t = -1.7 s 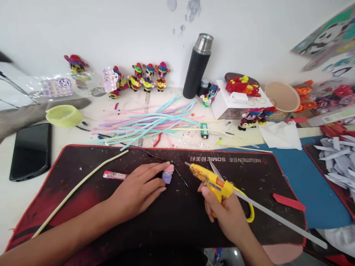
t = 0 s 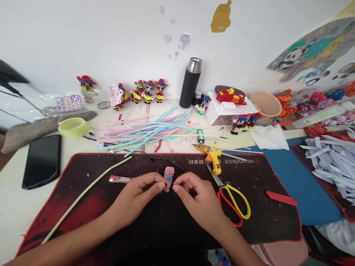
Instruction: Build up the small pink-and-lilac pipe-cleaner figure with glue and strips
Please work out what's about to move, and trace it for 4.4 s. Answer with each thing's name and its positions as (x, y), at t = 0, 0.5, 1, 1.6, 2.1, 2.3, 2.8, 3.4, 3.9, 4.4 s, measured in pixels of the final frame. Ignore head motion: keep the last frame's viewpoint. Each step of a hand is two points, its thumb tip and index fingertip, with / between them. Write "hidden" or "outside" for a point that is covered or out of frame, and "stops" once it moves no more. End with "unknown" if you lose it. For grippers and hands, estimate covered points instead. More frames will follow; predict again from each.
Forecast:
left hand: (166, 183)/(168, 192) (168, 187)/(167, 195) (170, 191)/(169, 200) (165, 185)/(167, 160) (168, 182)/(172, 169) (168, 183)/(171, 171) stops
right hand: (175, 186)/(175, 189) (171, 189)/(168, 189) (172, 194)/(170, 195) (179, 191)/(178, 194) (178, 187)/(176, 189) (177, 186)/(175, 188) (174, 184)/(173, 187) (174, 183)/(174, 187) (175, 184)/(175, 188) (177, 183)/(176, 185)

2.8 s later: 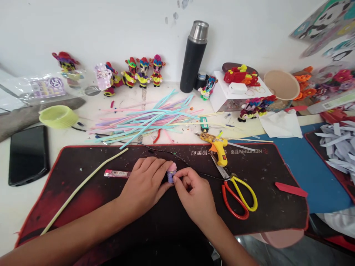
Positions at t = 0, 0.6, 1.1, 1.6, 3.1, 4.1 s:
left hand: (172, 176)/(173, 164) (172, 177)/(174, 164) (171, 177)/(174, 164) (171, 179)/(173, 164) (175, 180)/(179, 167) (176, 189)/(179, 167)
right hand: (176, 178)/(175, 181) (176, 177)/(175, 181) (177, 178)/(177, 182) (179, 177)/(178, 179) (173, 189)/(172, 168) (174, 189)/(172, 168)

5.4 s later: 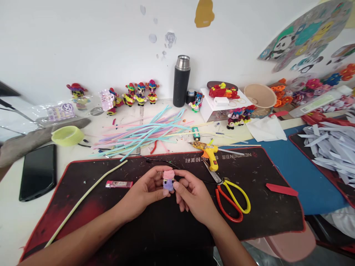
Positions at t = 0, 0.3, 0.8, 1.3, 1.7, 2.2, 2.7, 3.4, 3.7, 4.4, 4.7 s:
left hand: (171, 192)/(172, 171) (171, 192)/(172, 171) (171, 192)/(173, 171) (171, 192)/(172, 171) (170, 191)/(171, 170) (167, 184)/(172, 170) (167, 182)/(172, 170) (169, 186)/(172, 170) (170, 190)/(173, 172) (171, 196)/(174, 172) (171, 196)/(173, 172)

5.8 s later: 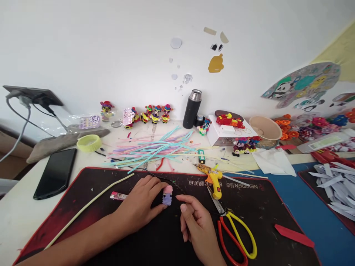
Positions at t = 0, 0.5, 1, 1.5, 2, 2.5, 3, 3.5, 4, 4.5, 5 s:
left hand: (163, 202)/(169, 188) (160, 200)/(168, 186) (158, 199)/(165, 183) (149, 182)/(152, 175) (144, 183)/(145, 188) (145, 196)/(144, 201) (147, 203)/(147, 205) (145, 193)/(149, 194) (152, 168)/(159, 164) (154, 160)/(158, 155) (160, 165)/(158, 167)

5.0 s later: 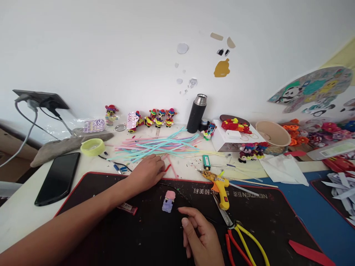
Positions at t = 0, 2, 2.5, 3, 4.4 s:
thin black power cord: hidden (125, 173) (124, 173) (151, 180) (151, 180)
left hand: (163, 171)/(162, 173) (115, 159)/(114, 159) (119, 158)/(119, 158) (139, 150)/(144, 146) (152, 149)/(155, 145)

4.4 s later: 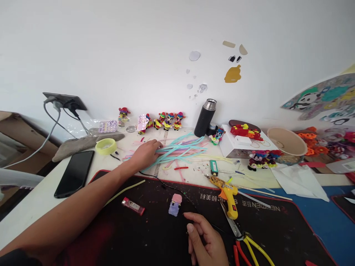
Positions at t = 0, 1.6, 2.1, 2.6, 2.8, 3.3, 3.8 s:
left hand: (161, 151)/(163, 148) (166, 174)/(171, 172) (162, 150)/(164, 151) (165, 142)/(164, 144) (162, 133)/(160, 135) (156, 131)/(154, 133) (159, 125)/(156, 130)

